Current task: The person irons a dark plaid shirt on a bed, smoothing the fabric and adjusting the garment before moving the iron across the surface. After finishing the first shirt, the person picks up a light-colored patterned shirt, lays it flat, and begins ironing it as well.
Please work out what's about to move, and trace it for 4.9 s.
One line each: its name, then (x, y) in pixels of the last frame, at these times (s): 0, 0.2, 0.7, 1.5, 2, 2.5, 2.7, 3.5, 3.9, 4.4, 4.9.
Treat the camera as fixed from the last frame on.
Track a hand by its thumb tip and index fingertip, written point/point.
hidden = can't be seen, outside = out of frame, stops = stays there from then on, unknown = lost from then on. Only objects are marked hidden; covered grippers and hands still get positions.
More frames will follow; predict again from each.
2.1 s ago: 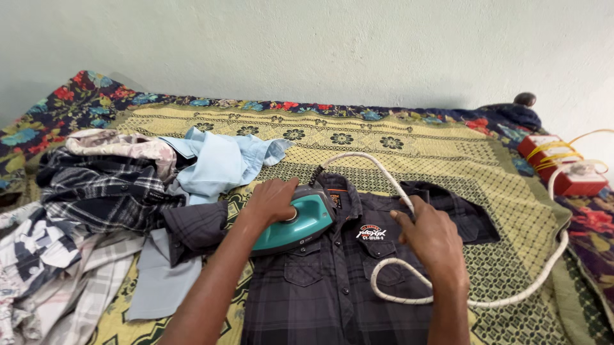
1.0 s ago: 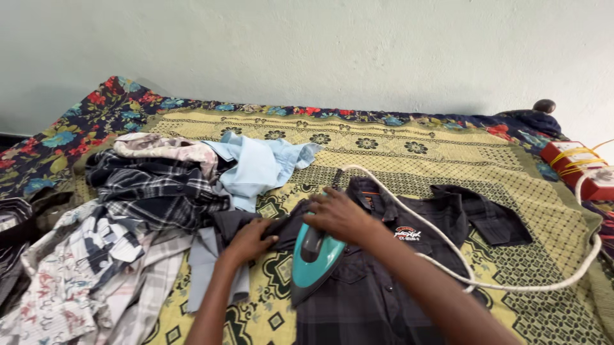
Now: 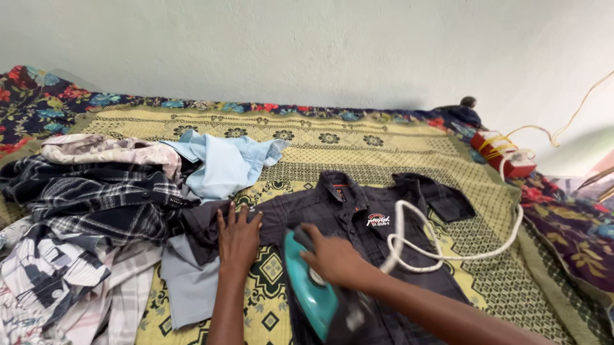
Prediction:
teal clothes iron: (324, 289) (318, 275) (321, 308) (368, 330) (442, 290) outside outside (496, 253) stops
dark plaid shirt with white logo: (365, 264) (365, 264) (365, 264) (365, 264) (365, 264) (372, 277) (366, 276) (257, 322) (254, 311) (262, 309) (262, 304)
left hand: (260, 224)/(260, 213) (259, 222)/(260, 213) (251, 223)/(256, 207) (301, 248)/(297, 232) (302, 258)/(298, 242) outside outside outside (301, 259)/(282, 241) (293, 242)/(296, 233) (297, 261)/(301, 250)
right hand: (303, 256)/(306, 226) (298, 242)/(303, 214) (304, 269)/(309, 235) (344, 280)/(351, 247) (417, 245)/(418, 213) (608, 180)/outside (604, 191)/outside (448, 266)/(435, 239) (329, 271)/(317, 253) (319, 271)/(310, 257) (401, 231)/(402, 221)

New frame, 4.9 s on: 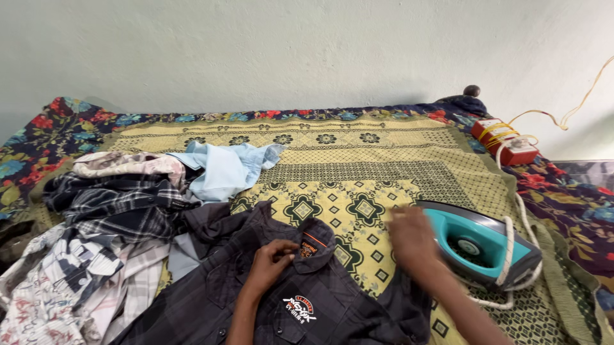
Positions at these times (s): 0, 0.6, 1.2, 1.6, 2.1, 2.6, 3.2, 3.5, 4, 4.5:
teal clothes iron: (480, 246) (484, 237) (349, 291) (333, 287) (341, 280) (371, 223) (338, 226) (373, 242) (355, 222) (344, 219)
dark plaid shirt with white logo: (259, 299) (263, 299) (245, 303) (242, 304) (246, 301) (252, 299) (250, 292) stops
left hand: (292, 258)/(295, 248) (304, 258)/(298, 256) (299, 252)/(295, 252) (283, 246)/(286, 240) (292, 263)/(291, 254) (306, 272)/(305, 262) (289, 244)/(291, 239) (298, 256)/(286, 237) (281, 231)/(277, 231) (260, 228)/(274, 229)
right hand: (390, 226)/(392, 216) (447, 241)/(458, 233) (335, 248)/(332, 231) (316, 253)/(315, 232) (326, 247)/(327, 228) (355, 198)/(372, 188) (318, 205)/(333, 194) (354, 231)/(359, 216) (355, 209)/(338, 200) (343, 198)/(331, 195)

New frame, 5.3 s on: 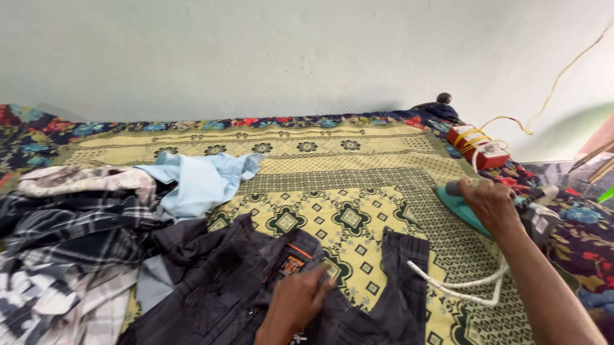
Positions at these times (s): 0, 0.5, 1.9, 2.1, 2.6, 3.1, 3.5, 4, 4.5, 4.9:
teal clothes iron: (489, 211) (472, 239) (529, 321) (529, 321) (529, 321) (529, 321) (529, 321) (503, 246) (496, 250) (513, 246)
dark plaid shirt with white logo: (254, 302) (246, 307) (230, 164) (307, 261) (318, 273) (314, 251) (314, 251) (312, 254) stops
left hand: (329, 282)/(325, 271) (336, 285)/(321, 288) unknown
right hand: (474, 192)/(469, 181) (431, 247)/(422, 226) (471, 14)/outside (496, 78)/(561, 31) (363, 163)/(369, 144) (433, 186)/(436, 186) (478, 206)/(476, 206) (440, 229)/(441, 232) (443, 225)/(442, 227) (455, 239)/(462, 228)

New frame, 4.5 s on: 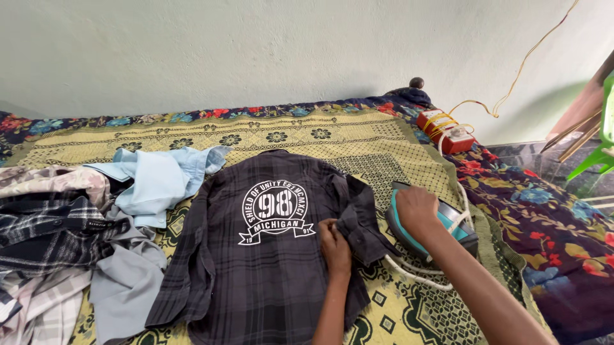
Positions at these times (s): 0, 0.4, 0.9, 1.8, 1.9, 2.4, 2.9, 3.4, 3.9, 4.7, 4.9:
teal clothes iron: (432, 222) (447, 217) (501, 279) (275, 235) (272, 240) (238, 281) (213, 280) (159, 339) outside outside outside
dark plaid shirt with white logo: (273, 241) (274, 245) (265, 253) (265, 253) (265, 253) (265, 253) (265, 253) (265, 259) (256, 249) stops
left hand: (336, 223)/(337, 220) (343, 228)/(345, 224) outside/(415, 343) (207, 258)/(200, 239) (192, 261)/(189, 244) (196, 260)/(195, 247) (194, 261)/(183, 253) (162, 267)/(163, 254) (126, 279)/(137, 267) outside/(265, 336) outside
right hand: (405, 205)/(405, 206) (416, 217)/(424, 207) (467, 186)/(485, 168) (315, 196)/(312, 182) (321, 201)/(313, 186) (317, 234)/(300, 210) (293, 242)/(278, 219) (231, 284)/(214, 264) (234, 301)/(217, 280) (373, 285)/(350, 255) (364, 264)/(356, 244)

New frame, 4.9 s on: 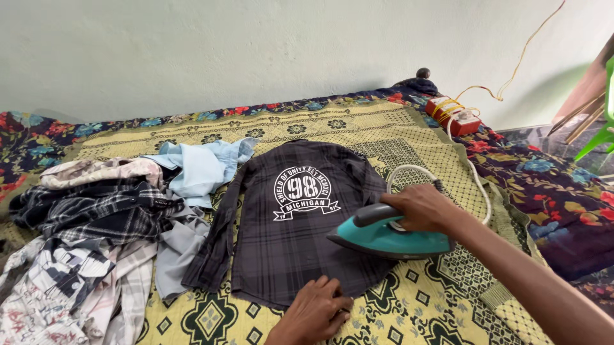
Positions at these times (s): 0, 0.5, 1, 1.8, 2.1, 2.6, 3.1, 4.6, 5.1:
teal clothes iron: (393, 234) (376, 276) (367, 280) (370, 277) (346, 289) (390, 270) (476, 239) (329, 186) (303, 203)
left hand: (348, 318)/(348, 308) (259, 248)/(248, 244) (240, 250)/(232, 251) (236, 248)/(234, 245) (237, 248)/(235, 244) (234, 250)/(232, 243) (347, 285)/(334, 252) (250, 185)/(251, 176) (250, 187)/(243, 170)
right hand: (396, 225)/(388, 209) (384, 265)/(374, 250) (377, 269)/(369, 255) (377, 266)/(367, 254) (356, 277)/(346, 264) (397, 265)/(385, 247) (486, 226)/(477, 202) (316, 164)/(313, 152) (292, 178)/(287, 164)

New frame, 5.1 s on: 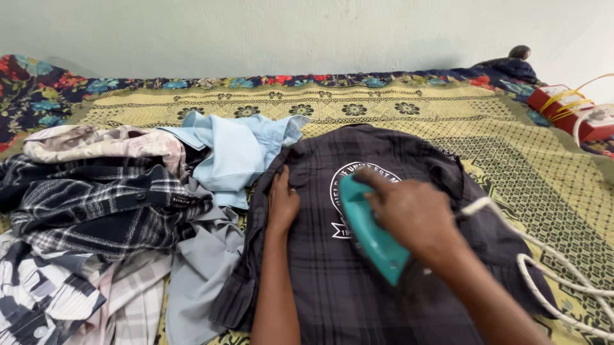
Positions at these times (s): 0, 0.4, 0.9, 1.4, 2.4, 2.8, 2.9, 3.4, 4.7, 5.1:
teal clothes iron: (382, 238) (344, 200) (330, 202) (312, 248) (314, 202) (315, 275) (316, 276) (340, 250) (477, 274) outside
dark plaid shirt with white logo: (369, 244) (369, 244) (369, 244) (363, 242) (373, 240) (371, 241) (371, 240) (371, 247) (376, 257) (376, 257)
left hand: (291, 190)/(284, 167) (288, 180)/(282, 167) (285, 168)/(285, 163) (261, 170)/(268, 167) (264, 166)/(276, 166) (250, 172)/(260, 170) (252, 172)/(262, 168) (266, 175)/(268, 172) (331, 207)/(322, 193) (324, 267)/(321, 244)
right hand: (369, 199)/(361, 175) (333, 167)/(329, 151) (318, 168)/(318, 150) (298, 207)/(300, 188) (308, 162)/(310, 153) (304, 230)/(303, 204) (305, 233)/(304, 207) (331, 213)/(323, 189) (460, 235)/(452, 205) (587, 334)/(551, 263)

